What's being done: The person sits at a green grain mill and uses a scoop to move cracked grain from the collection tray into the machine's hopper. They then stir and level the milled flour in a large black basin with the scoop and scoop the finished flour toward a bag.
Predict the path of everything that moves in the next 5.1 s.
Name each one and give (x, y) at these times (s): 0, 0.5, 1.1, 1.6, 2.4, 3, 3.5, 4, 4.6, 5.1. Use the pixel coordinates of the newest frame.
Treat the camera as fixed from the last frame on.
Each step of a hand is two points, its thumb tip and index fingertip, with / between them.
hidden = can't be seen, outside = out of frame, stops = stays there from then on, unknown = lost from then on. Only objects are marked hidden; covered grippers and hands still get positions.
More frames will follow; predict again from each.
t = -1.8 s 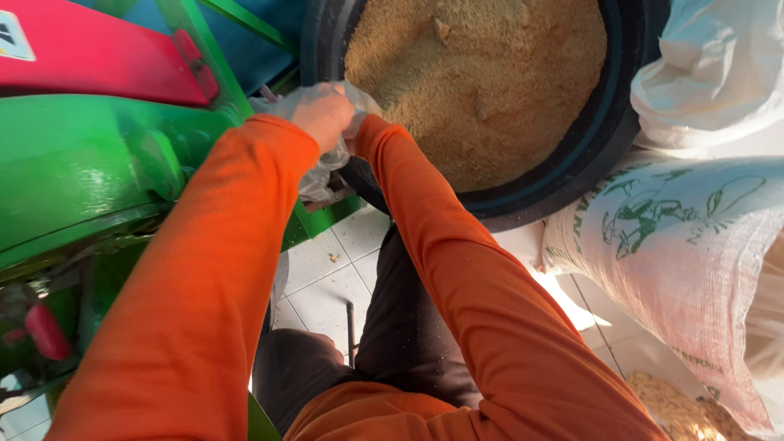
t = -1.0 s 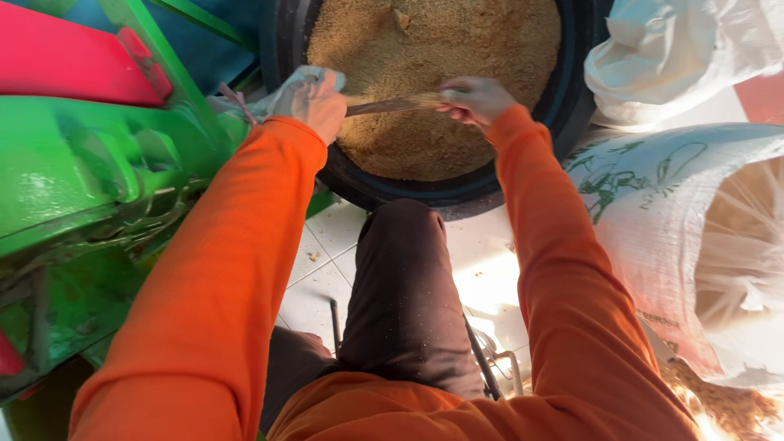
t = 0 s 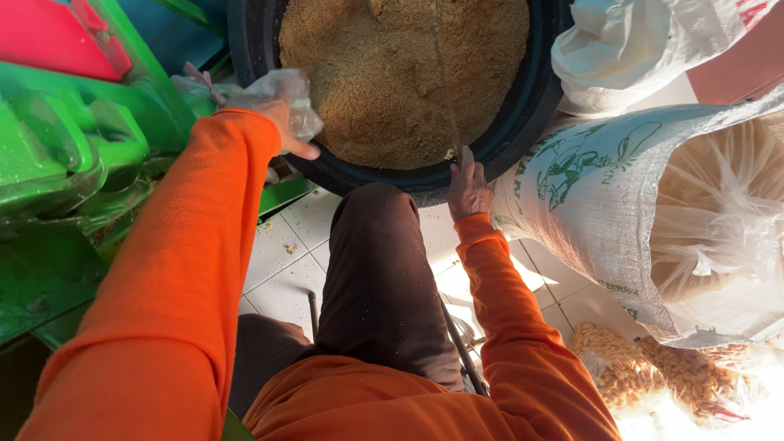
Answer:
long wooden spatula: (447, 98) (451, 120) (454, 127) (446, 147) (365, 137) (429, 90) (404, 99) (377, 108) (398, 102) (414, 96)
clear plastic bag sleeve: (270, 100) (274, 98) (272, 103) (273, 119) stops
left hand: (318, 119)/(276, 24) (298, 118)/(304, 51) (292, 102)/(297, 98) (297, 119)/(306, 65) (247, 413)/(222, 374) outside outside outside outside/(308, 418) outside/(302, 425)
right hand: (451, 159)/(466, 137) (454, 177)/(469, 149) (458, 181)/(473, 154) (454, 187)/(461, 171) (383, 146)/(372, 129) (449, 171)/(457, 144) (419, 179)/(418, 165) (423, 116)/(432, 110) (248, 89)/(244, 88) (458, 92)/(459, 87)

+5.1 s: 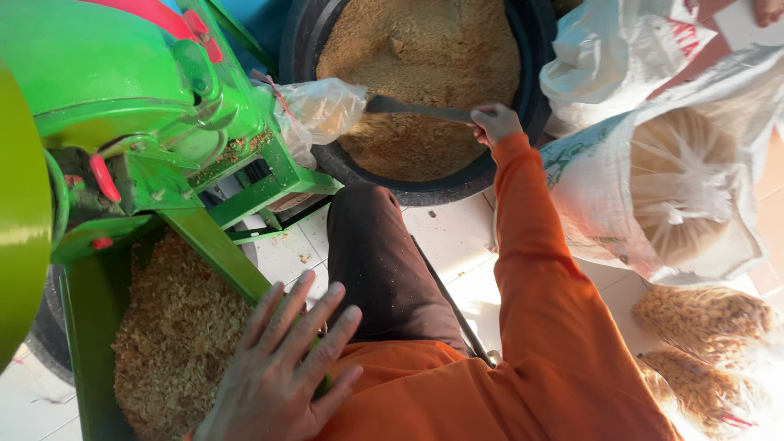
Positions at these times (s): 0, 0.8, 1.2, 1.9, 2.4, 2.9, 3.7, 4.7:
long wooden spatula: (429, 111) (468, 169) (467, 108) (205, 335) (204, 347) outside (158, 411) outside
left hand: (358, 371)/(354, 311) (236, 435)/(183, 370) (237, 421)/(234, 356) (180, 321)/(183, 324) (160, 287)/(156, 285) (151, 367)/(146, 341) (156, 332)/(156, 329) (190, 266)/(181, 280)
right hand: (465, 107)/(465, 105) (475, 202)/(481, 177) (557, 203)/(550, 176) (303, 402)/(302, 405) (304, 410)/(296, 427) outside outside outside

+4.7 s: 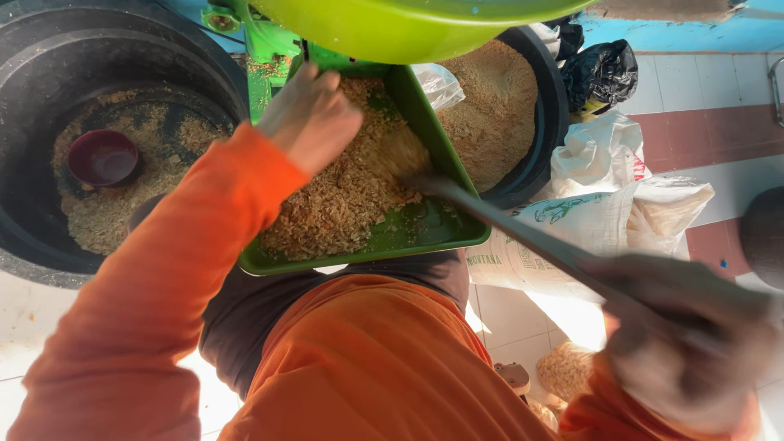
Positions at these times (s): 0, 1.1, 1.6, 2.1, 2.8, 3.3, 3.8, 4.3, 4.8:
long wooden spatula: (514, 228) (438, 167) (420, 166) (401, 177) (440, 171) (412, 164) (502, 225) (414, 162) (390, 177)
left hand: (330, 129)/(317, 136) (320, 126)/(312, 126) (318, 125)/(313, 126) (311, 135)/(304, 141) (342, 148)/(316, 141) (336, 147)/(296, 153) (353, 142)/(316, 143) (331, 143)/(290, 158) (328, 164)/(295, 162)
right hand: (613, 293)/(642, 277) (490, 245)/(517, 235) (470, 246)/(498, 242) (466, 267)/(496, 252) (488, 246)/(516, 240) (441, 229)/(463, 220) (581, 302)/(614, 284) (445, 231)/(464, 228) (446, 251)/(469, 242)

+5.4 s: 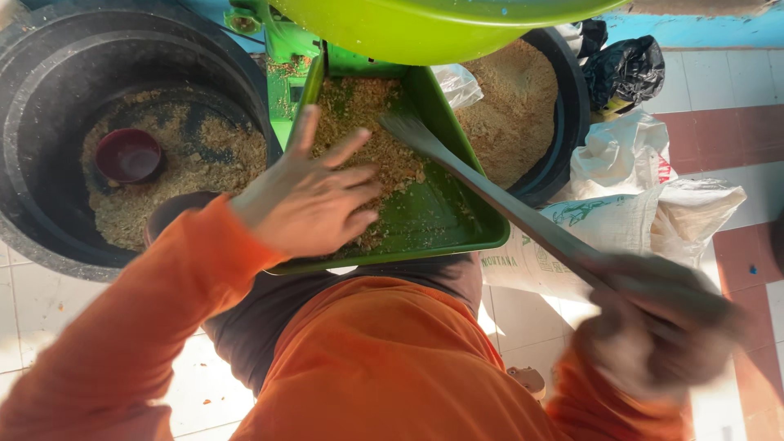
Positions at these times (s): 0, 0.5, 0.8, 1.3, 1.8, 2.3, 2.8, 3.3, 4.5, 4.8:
long wooden spatula: (502, 202) (441, 156) (428, 138) (408, 163) (538, 251) (443, 152) (424, 174) (408, 178) (415, 160) (420, 152)
left hand: (373, 210)/(369, 185) (359, 159)/(327, 156) (352, 185)/(329, 167) (310, 175)/(306, 173) (338, 181)/(344, 182) (294, 229)/(294, 221) (315, 172)/(306, 182) (309, 165)/(301, 169) (324, 98)/(334, 94) (328, 101)/(330, 106)
right hand: (598, 284)/(623, 277) (489, 237)/(508, 233) (467, 222)/(483, 214) (439, 230)/(455, 224) (643, 345)/(670, 329) (490, 230)/(507, 220) (468, 248)/(489, 241) (446, 244)/(465, 239) (456, 244)/(472, 237) (453, 233)/(468, 224)

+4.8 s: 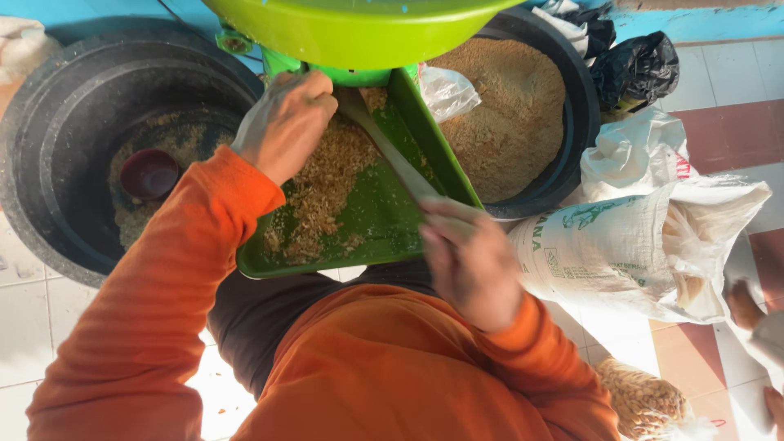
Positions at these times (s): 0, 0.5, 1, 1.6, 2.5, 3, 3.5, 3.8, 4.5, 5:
long wooden spatula: (394, 157) (432, 173) (387, 174) (368, 167) (409, 176) (370, 169) (473, 208) (409, 149) (459, 297) (375, 200)
left hand: (317, 113)/(319, 117) (307, 124)/(329, 106) (314, 168)/(306, 152) (316, 169)/(305, 158) (321, 206)/(303, 194) (315, 205)/(303, 198) (322, 180)/(334, 159) (330, 188)/(331, 163) (270, 188)/(278, 165) (290, 208)/(295, 188)
right hand: (433, 236)/(445, 226) (480, 246)/(497, 236) (435, 250)/(456, 245) (402, 240)/(417, 237) (442, 248)/(456, 240) (411, 240)/(416, 235) (563, 285)/(579, 277) (451, 222)/(461, 216) (550, 386)/(568, 362) (414, 249)/(428, 248)

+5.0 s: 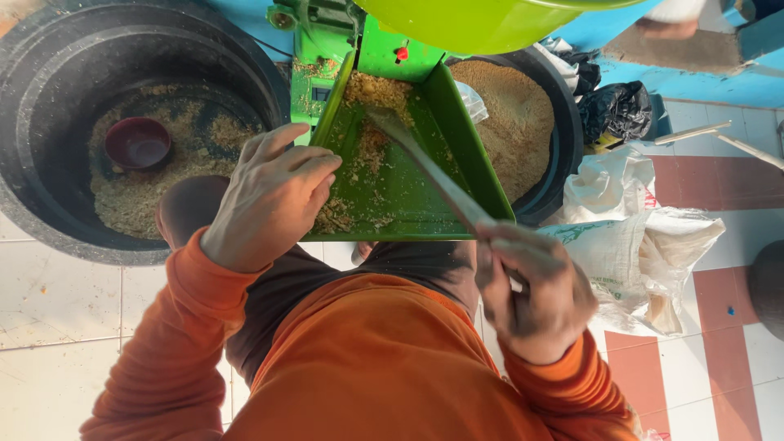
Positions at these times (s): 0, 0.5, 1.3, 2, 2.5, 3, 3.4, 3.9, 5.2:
long wooden spatula: (435, 174) (420, 141) (441, 162) (436, 113) (327, 51) (321, 47) (326, 67) (327, 80) (426, 84)
left hand: (327, 181)/(335, 162) (341, 193)/(342, 174) (345, 152)/(351, 141) (428, 149)/(415, 140) (352, 60)/(342, 59) (352, 58)/(341, 58) (358, 89)/(351, 73) (363, 114)/(357, 94) (421, 127)/(405, 115)
right hand: (463, 225)/(485, 221) (439, 204)/(453, 195) (482, 217)/(499, 212) (533, 174)/(549, 135) (343, 232)/(305, 215) (371, 164)/(354, 125) (382, 168)/(367, 140) (387, 139)/(410, 108) (435, 168)/(457, 117)

